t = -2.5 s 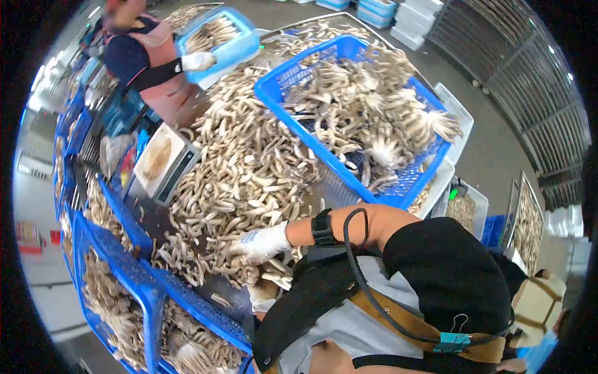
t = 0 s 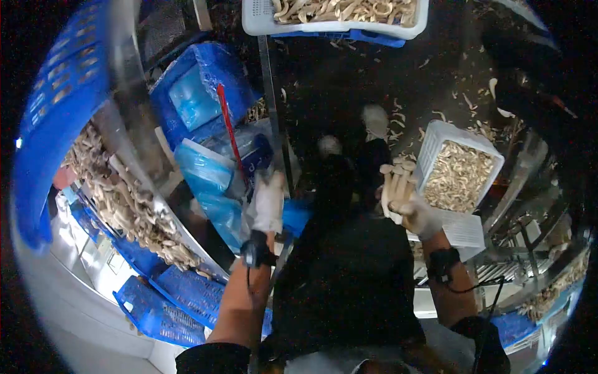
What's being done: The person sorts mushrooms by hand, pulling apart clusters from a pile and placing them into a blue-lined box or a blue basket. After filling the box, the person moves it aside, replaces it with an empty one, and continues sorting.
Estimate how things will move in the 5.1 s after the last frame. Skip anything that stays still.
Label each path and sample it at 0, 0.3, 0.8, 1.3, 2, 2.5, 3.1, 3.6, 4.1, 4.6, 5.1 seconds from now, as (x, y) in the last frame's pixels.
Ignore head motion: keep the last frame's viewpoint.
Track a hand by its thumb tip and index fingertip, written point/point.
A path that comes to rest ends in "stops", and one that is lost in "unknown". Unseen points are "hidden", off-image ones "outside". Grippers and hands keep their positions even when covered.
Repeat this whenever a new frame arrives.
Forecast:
blue-lined box: (222, 220) (222, 220) (221, 195) (232, 215) (296, 198) hidden (138, 240) (140, 227) (138, 233) (145, 235) (145, 235)
handful of loose mushrooms: (397, 187) (360, 192) (342, 186) (352, 197) (485, 197) (333, 290) (85, 317) (156, 262) (119, 298) stops
left hand: (278, 173)/(268, 170) (248, 186)/(239, 188) (237, 180)/(231, 183) (250, 206)/(245, 209) (316, 323)/(295, 293) unknown
right hand: (391, 206)/(382, 189) (364, 207)/(352, 194) (333, 144)/(331, 135) (357, 204)/(350, 196) (485, 201)/(482, 190) unknown

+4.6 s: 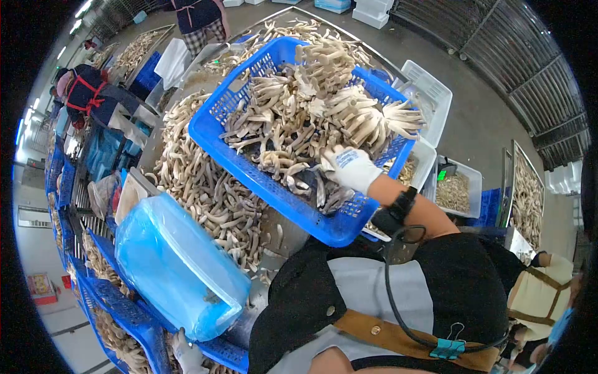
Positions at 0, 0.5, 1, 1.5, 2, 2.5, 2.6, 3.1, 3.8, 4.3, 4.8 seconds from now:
dense mushroom cluster: (348, 108) (355, 123) (336, 153) (323, 163) (280, 142) (202, 212) (196, 213) (186, 214) (168, 219) (180, 192) (188, 178)
left hand: (193, 344)/(181, 329) (248, 271)/(242, 249) (262, 269)/(256, 248) (298, 182)/(327, 185) (210, 193)/(252, 147) (179, 241)/(186, 215) (174, 240)/(178, 215) (167, 242)/(168, 216) (159, 240)/(158, 216) (188, 226)/(149, 223) (199, 225)/(166, 205)
right hand: (332, 166)/(332, 155) (362, 119)/(368, 108) (353, 142)/(339, 116) (345, 172)/(333, 138) (311, 200)/(318, 132) (228, 242)/(203, 202) (227, 230)/(203, 190) (195, 249)/(179, 222) (208, 246)/(194, 226) (189, 210)/(197, 159) (205, 186)/(208, 156)

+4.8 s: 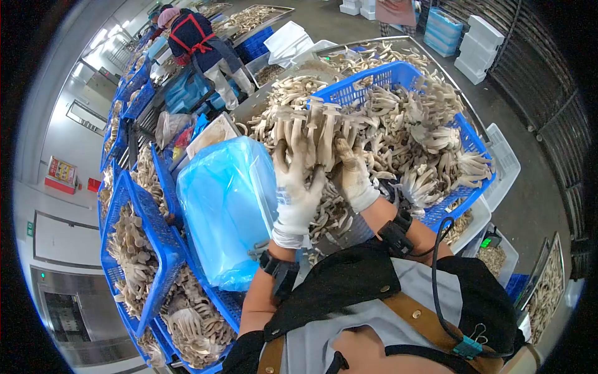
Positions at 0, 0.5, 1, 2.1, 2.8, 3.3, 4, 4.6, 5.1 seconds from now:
blue-lined box: (227, 213) (227, 213) (227, 213) (227, 213) (236, 211) (239, 228) stops
dense mushroom cluster: (313, 134) (318, 124) (322, 115) (244, 185) (222, 216) (223, 230) (267, 242) (272, 257) (281, 259)
long-stemmed mushroom cluster: (420, 185) (420, 185) (420, 185) (420, 185) (420, 185) (420, 185) (420, 185) (420, 185) (422, 167)
left hand: (318, 171)/(302, 139) (323, 170)/(319, 160) (324, 154)/(285, 119) (245, 200)/(257, 176) (246, 217)/(225, 200) (218, 265)/(225, 244) (276, 258)/(251, 231) (281, 263)/(269, 229) (291, 227)/(268, 199)
right hand: (338, 143)/(343, 124) (345, 129)/(337, 117) (335, 131)/(340, 111) (292, 202)/(281, 140) (279, 230)/(259, 178) (216, 224)/(210, 222) (266, 224)/(268, 222) (407, 202)/(410, 189) (411, 182)/(410, 175)

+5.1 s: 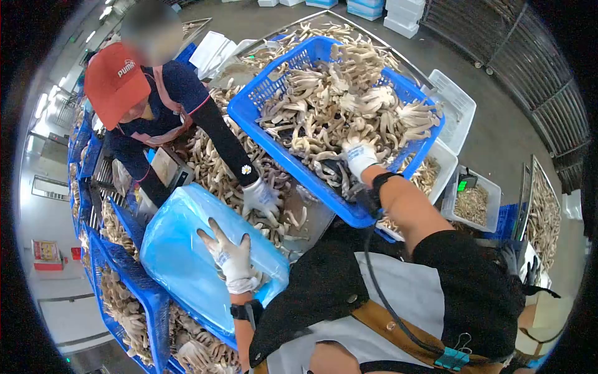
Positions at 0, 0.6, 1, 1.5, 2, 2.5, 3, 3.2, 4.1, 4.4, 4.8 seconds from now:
dense mushroom cluster: (241, 271) (218, 277) stops
long-stemmed mushroom cluster: (360, 136) (349, 128) (313, 133) (218, 178) (182, 178) (166, 186) (187, 136) (158, 197) (179, 224) (179, 231) (157, 251)
left hand: (241, 238)/(209, 219) (220, 249)/(193, 227) (242, 235)/(216, 216) (203, 214)/(217, 179) (184, 204)/(186, 181) (169, 218)/(167, 183) (200, 225)/(152, 196) (165, 229)/(164, 186) (182, 255)/(183, 218) (172, 262)/(177, 224) (149, 280)/(160, 249)
right hand: (352, 154)/(349, 147) (355, 117)/(358, 95) (328, 131)/(326, 100) (244, 201)/(232, 149) (243, 207)/(231, 198) (236, 203)/(216, 157) (209, 169)/(211, 105) (212, 232)/(170, 190) (209, 239)/(191, 226) (258, 224)/(241, 202) (167, 255)/(159, 223)

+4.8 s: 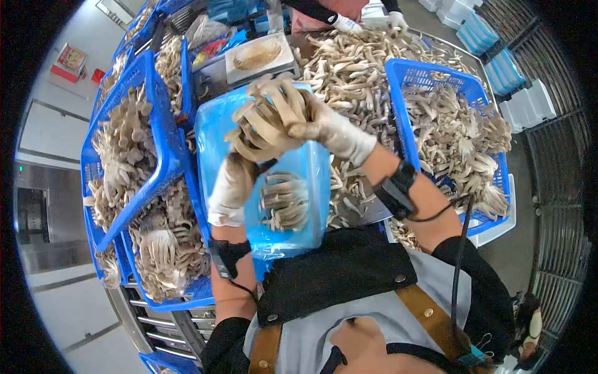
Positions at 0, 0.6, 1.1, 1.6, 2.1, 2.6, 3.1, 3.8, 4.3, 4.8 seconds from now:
long-stemmed mushroom cluster: (269, 120) (275, 154) (284, 159) (279, 174) (278, 162) stops
fan-shaped mushroom cluster: (491, 131) (491, 131) (491, 131) (491, 131) (491, 131) (481, 125) (448, 132) (451, 128) (403, 86) (358, 79)
left hand: (223, 144)/(252, 119) (261, 147)/(263, 156) (280, 139)/(277, 132) (283, 159)/(287, 153) (319, 141)/(309, 117) (364, 169)/(364, 142) (451, 153)/(442, 149) (452, 121)/(460, 133) (414, 95)/(414, 76) (341, 90)/(375, 79)
right hand: (292, 136)/(282, 93) (276, 160)/(275, 148) (289, 179)/(290, 162) (343, 198)/(346, 180) (507, 163)/(513, 160) (506, 130)/(502, 130) (463, 154)/(474, 137) (457, 155)/(468, 141) (451, 122)/(451, 105) (502, 249)/(511, 248)

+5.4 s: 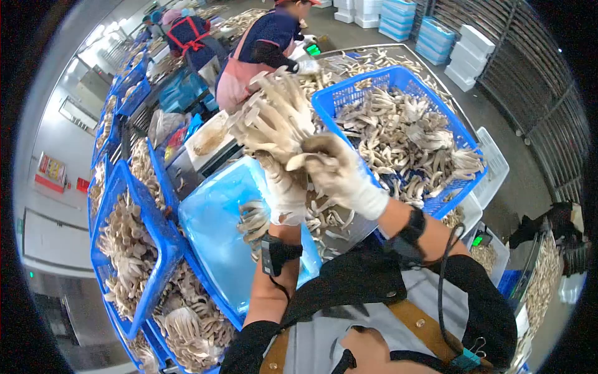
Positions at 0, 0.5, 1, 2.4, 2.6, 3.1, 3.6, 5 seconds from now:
fan-shaped mushroom cluster: (274, 120) (271, 113) (252, 110) (258, 131) (251, 146) (255, 151) (252, 153) (329, 114)
left hand: (253, 159)/(270, 116) (246, 152)/(261, 116) (221, 144)/(245, 106) (235, 160)/(257, 128) (228, 171)/(253, 139) (233, 177)/(252, 146) (244, 172)/(264, 144) (335, 142)/(321, 132)
right hand: (311, 164)/(313, 147) (299, 173)/(287, 157) (305, 168)/(299, 158) (316, 121)/(305, 109) (306, 142)/(294, 128) (315, 142)/(299, 138) (318, 149)/(315, 139) (353, 120)/(322, 115)

